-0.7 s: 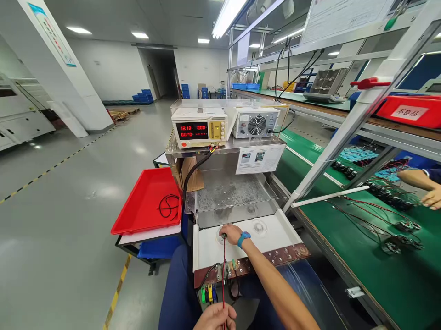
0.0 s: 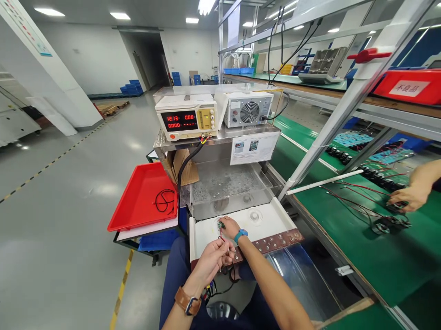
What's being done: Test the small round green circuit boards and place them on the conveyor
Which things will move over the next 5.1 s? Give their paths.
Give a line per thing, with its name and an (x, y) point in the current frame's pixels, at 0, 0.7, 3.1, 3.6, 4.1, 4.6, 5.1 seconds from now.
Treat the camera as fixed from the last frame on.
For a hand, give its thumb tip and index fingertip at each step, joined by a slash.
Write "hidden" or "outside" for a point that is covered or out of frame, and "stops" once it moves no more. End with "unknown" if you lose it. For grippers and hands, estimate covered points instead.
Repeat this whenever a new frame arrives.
small round green circuit board with wires: (221, 225) (221, 224) (380, 224) hidden hidden hidden hidden
small round green circuit board with wires: hidden hidden hidden outside outside (239, 218) (218, 222)
right hand: (223, 228)/(218, 221) (221, 228)/(218, 221) (367, 224)/(374, 226) (418, 287)/(432, 303) outside (232, 218)/(234, 214) (217, 222)/(222, 219)

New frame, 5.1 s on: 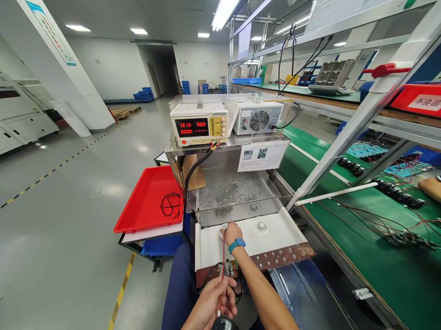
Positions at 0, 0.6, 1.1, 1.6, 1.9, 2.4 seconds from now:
left hand: (228, 276)/(234, 285) (229, 278)/(236, 278) (239, 247)/(240, 254) (239, 251)/(235, 250) stops
right hand: (223, 230)/(229, 227) (228, 241)/(227, 229) (227, 237)/(227, 231) stops

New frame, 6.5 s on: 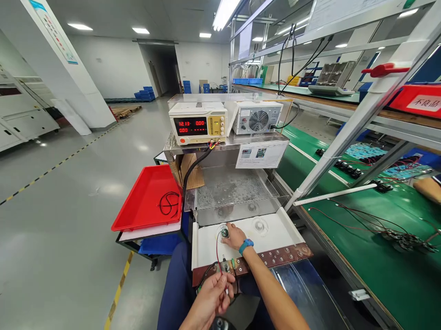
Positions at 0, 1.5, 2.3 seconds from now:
left hand: (228, 271)/(233, 280) (238, 248)/(231, 252) (239, 249)/(230, 252)

